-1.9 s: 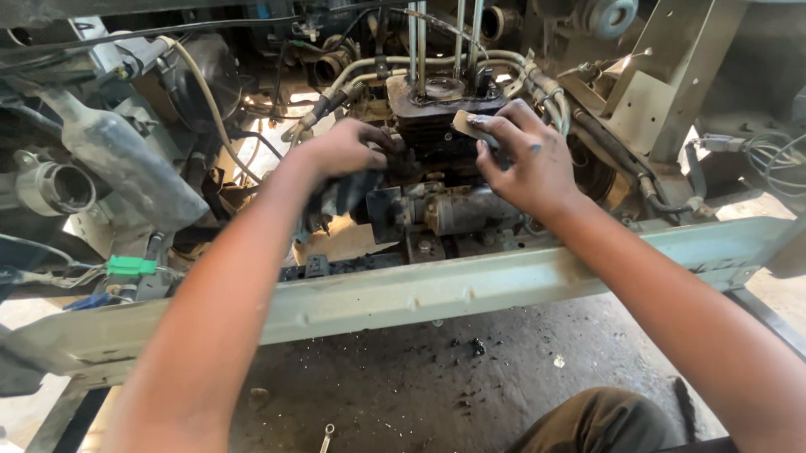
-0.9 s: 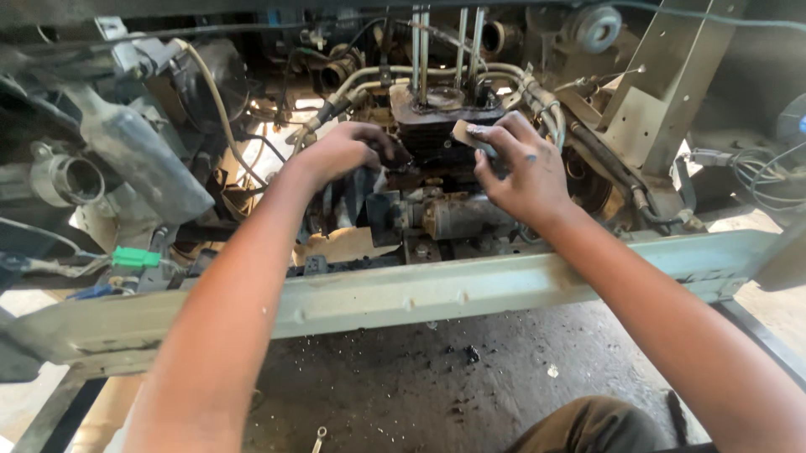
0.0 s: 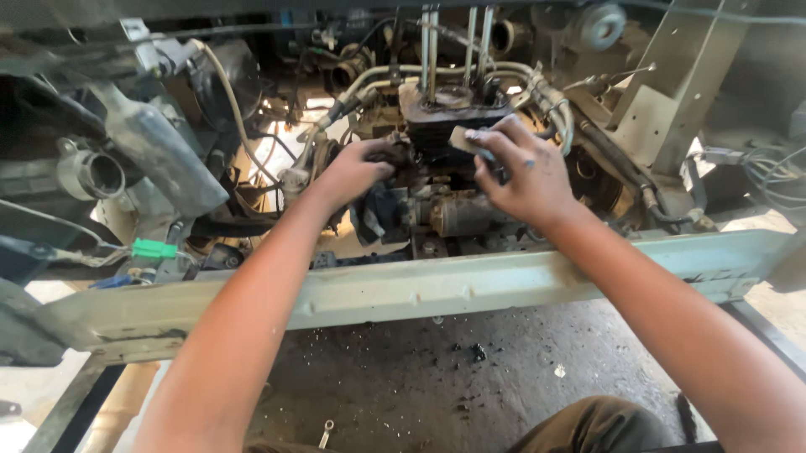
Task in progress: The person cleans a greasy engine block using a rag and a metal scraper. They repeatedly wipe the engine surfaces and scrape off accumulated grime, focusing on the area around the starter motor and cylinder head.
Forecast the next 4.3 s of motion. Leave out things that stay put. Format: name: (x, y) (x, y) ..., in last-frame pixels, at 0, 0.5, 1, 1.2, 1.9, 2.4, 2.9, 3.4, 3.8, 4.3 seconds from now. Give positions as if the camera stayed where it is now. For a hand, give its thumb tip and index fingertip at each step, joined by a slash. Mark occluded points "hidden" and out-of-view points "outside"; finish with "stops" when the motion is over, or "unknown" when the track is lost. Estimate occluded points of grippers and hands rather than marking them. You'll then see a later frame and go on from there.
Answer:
dark striped rag: (375, 201) (362, 180) (353, 181) (361, 170) (370, 185) (372, 176) (370, 181) (320, 204) (337, 211) (346, 213)
flat metal scraper blade: (469, 141) (465, 148) (464, 149) (461, 152) (456, 148) (462, 146) (461, 148) (445, 166) (414, 166) (408, 160)
left hand: (391, 172)/(398, 157) (360, 146)/(347, 139) (344, 144)/(332, 107) (360, 141)/(351, 130) (393, 154)/(374, 152) (388, 136)/(364, 134) (395, 158)/(386, 158) (336, 159)/(353, 138) (352, 163)/(352, 143) (368, 159)/(376, 151)
right hand: (478, 160)/(475, 139) (475, 168)/(471, 145) (473, 171)/(466, 144) (471, 173)/(464, 147) (470, 170)/(461, 145) (472, 166)/(465, 140) (472, 165)/(466, 141) (458, 186)/(452, 162) (424, 183)/(422, 167) (413, 178)/(416, 148)

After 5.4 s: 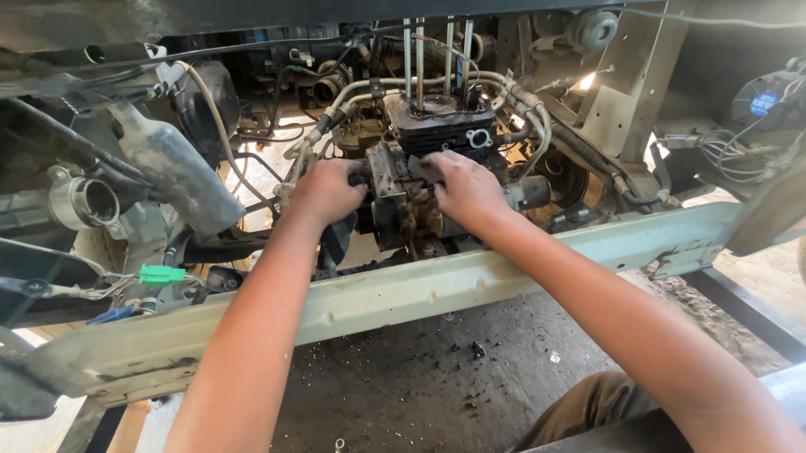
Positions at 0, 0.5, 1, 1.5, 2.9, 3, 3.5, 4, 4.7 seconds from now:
dark striped rag: (338, 234) (371, 225) (348, 204) (316, 205) (335, 208) (333, 206) (336, 210) (340, 205) (361, 222)
flat metal scraper blade: (424, 170) (403, 137) (333, 109) (360, 137) (392, 164) (387, 153) (393, 167) (386, 150) (389, 158)
left hand: (365, 190)/(363, 167) (410, 187)/(398, 159) (342, 133)/(338, 113) (340, 157)/(344, 145) (374, 165)/(371, 159) (374, 158)/(362, 153) (386, 171)/(366, 169) (367, 157)/(359, 151) (385, 162)/(371, 156)
right hand: (437, 186)/(429, 165) (408, 165)/(407, 153) (460, 46)/(464, 46) (495, 87)/(491, 78) (490, 100)/(480, 93) (487, 97)/(480, 91) (486, 96)/(478, 98) (486, 99)/(476, 92) (489, 91)/(479, 93)

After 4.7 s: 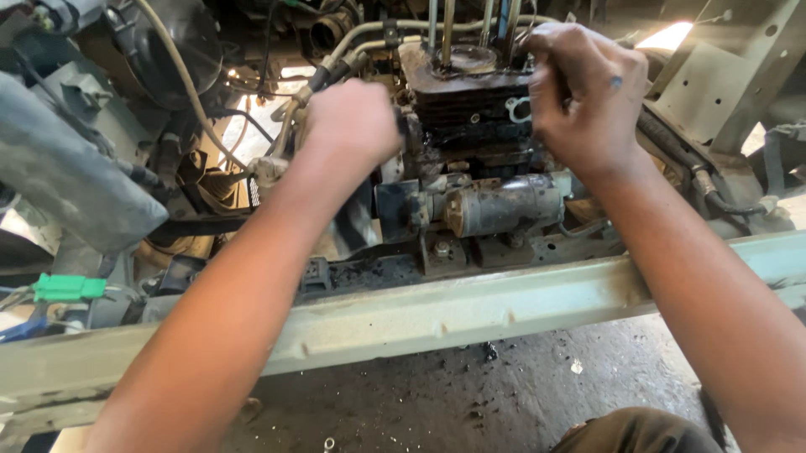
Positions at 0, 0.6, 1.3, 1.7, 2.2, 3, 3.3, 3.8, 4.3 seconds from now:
dark striped rag: (354, 216) (334, 206) (330, 196) (326, 207) (329, 191) (357, 196) (327, 195) (338, 196) (346, 186)
flat metal scraper blade: (396, 134) (398, 143) (398, 142) (395, 144) (391, 118) (411, 130) (390, 143) (401, 137) (399, 112)
left hand: (389, 140)/(371, 130) (380, 154)/(361, 140) (385, 154)/(359, 138) (374, 152)/(355, 144) (368, 127)/(359, 114) (394, 137)/(373, 123) (389, 147)/(359, 141) (390, 144)/(361, 137) (386, 125)/(361, 117)
right hand: (549, 48)/(534, 49) (558, 55)/(549, 57) (561, 52)/(551, 51) (558, 51)/(547, 49) (558, 57)/(547, 51) (560, 58)/(545, 50) (559, 52)/(547, 47) (554, 60)/(538, 56) (549, 50)/(536, 46)

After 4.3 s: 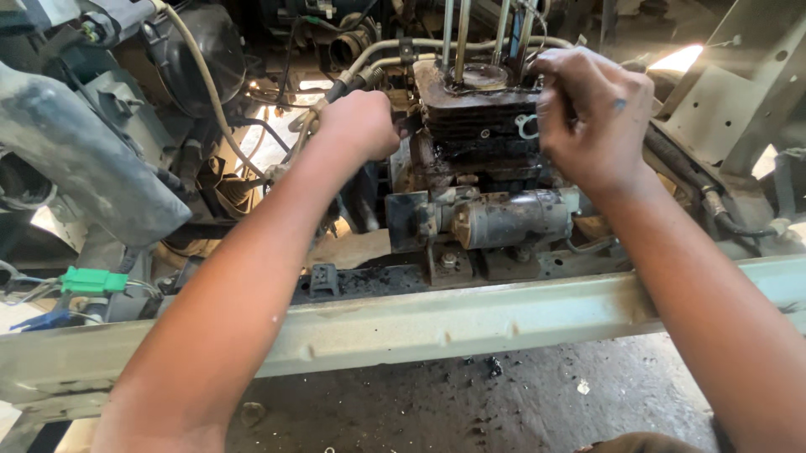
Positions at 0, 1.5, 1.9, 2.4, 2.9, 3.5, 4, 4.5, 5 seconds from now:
dark striped rag: (355, 195) (358, 204) (348, 200) (334, 203) (339, 195) (338, 196) (337, 204) (332, 198) (341, 206)
flat metal scraper blade: (409, 126) (419, 146) (404, 130) (396, 160) (394, 153) (402, 135) (413, 154) (402, 136) (406, 155)
left hand: (396, 137)/(372, 130) (403, 153)/(384, 142) (388, 139)/(371, 131) (398, 160)/(376, 155) (407, 148)/(375, 145) (402, 142)/(374, 138) (406, 161)/(383, 146) (396, 144)/(375, 143) (406, 155)/(381, 157)
right hand: (552, 72)/(541, 67) (556, 71)/(545, 68) (554, 73)/(542, 72) (558, 80)/(548, 75) (552, 85)/(542, 77) (553, 76)/(544, 82) (558, 87)/(548, 82) (558, 72)/(550, 81) (551, 76)/(542, 72)

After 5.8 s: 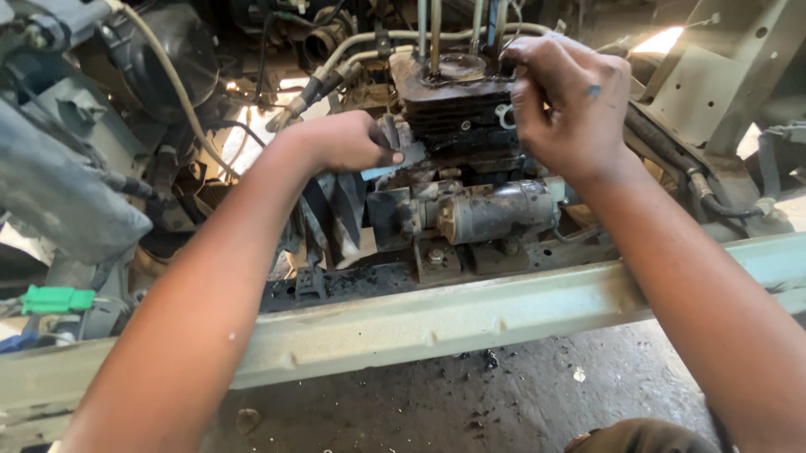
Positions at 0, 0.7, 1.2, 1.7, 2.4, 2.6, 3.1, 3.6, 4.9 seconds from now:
dark striped rag: (331, 214) (336, 218) (337, 223) (333, 198) (429, 183) (402, 145) (391, 168) (301, 157) (316, 167)
flat metal scraper blade: (395, 161) (400, 166) (402, 165) (414, 131) (464, 84) (460, 109) (429, 117) (436, 148) (445, 155)
left hand: (399, 162)/(374, 148) (404, 166)/(384, 161) (406, 164)/(380, 153) (415, 136)/(398, 128) (450, 62)/(447, 66) (366, 3)/(394, 40) (402, 34)/(390, 60) (272, 12)/(299, 59) (305, 63)/(299, 59)
right hand: (531, 73)/(516, 60) (531, 69)/(516, 59) (525, 76)/(513, 61) (502, 79)/(488, 74) (467, 87)/(471, 83) (465, 115)/(459, 101) (450, 137)/(444, 108) (488, 164)/(455, 145) (472, 161)/(465, 142)

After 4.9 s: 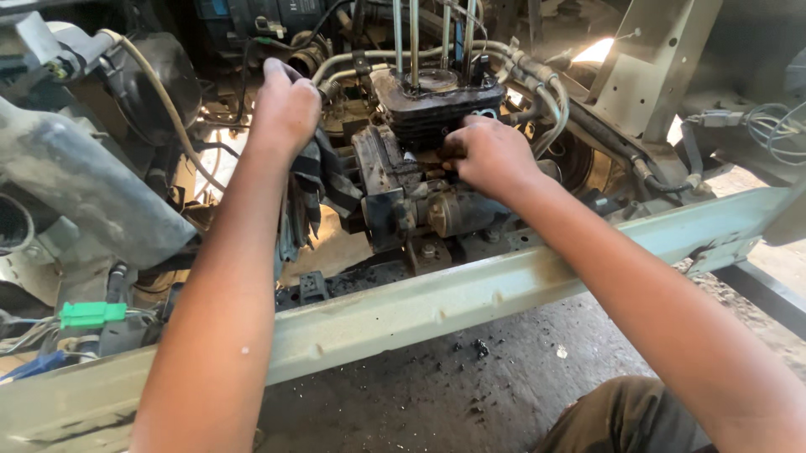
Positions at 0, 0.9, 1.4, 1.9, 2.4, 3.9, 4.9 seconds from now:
dark striped rag: (315, 179) (312, 178) (312, 182) (309, 186) (315, 189) (349, 184) (384, 120)
flat metal scraper blade: (432, 157) (435, 157) (450, 151) (434, 164) (413, 157) (376, 146) (419, 143)
left hand: (300, 85)/(293, 82) (302, 88)/(294, 89) (301, 88)/(289, 89) (306, 94)/(296, 94) (309, 93)/(293, 86) (330, 70)/(336, 88) (382, 149)/(393, 127)
right hand: (456, 161)/(448, 145) (462, 166)/(456, 154) (466, 162)/(471, 143) (449, 172)/(450, 162) (428, 166)/(441, 160) (395, 170)/(399, 144) (420, 158)/(431, 137)

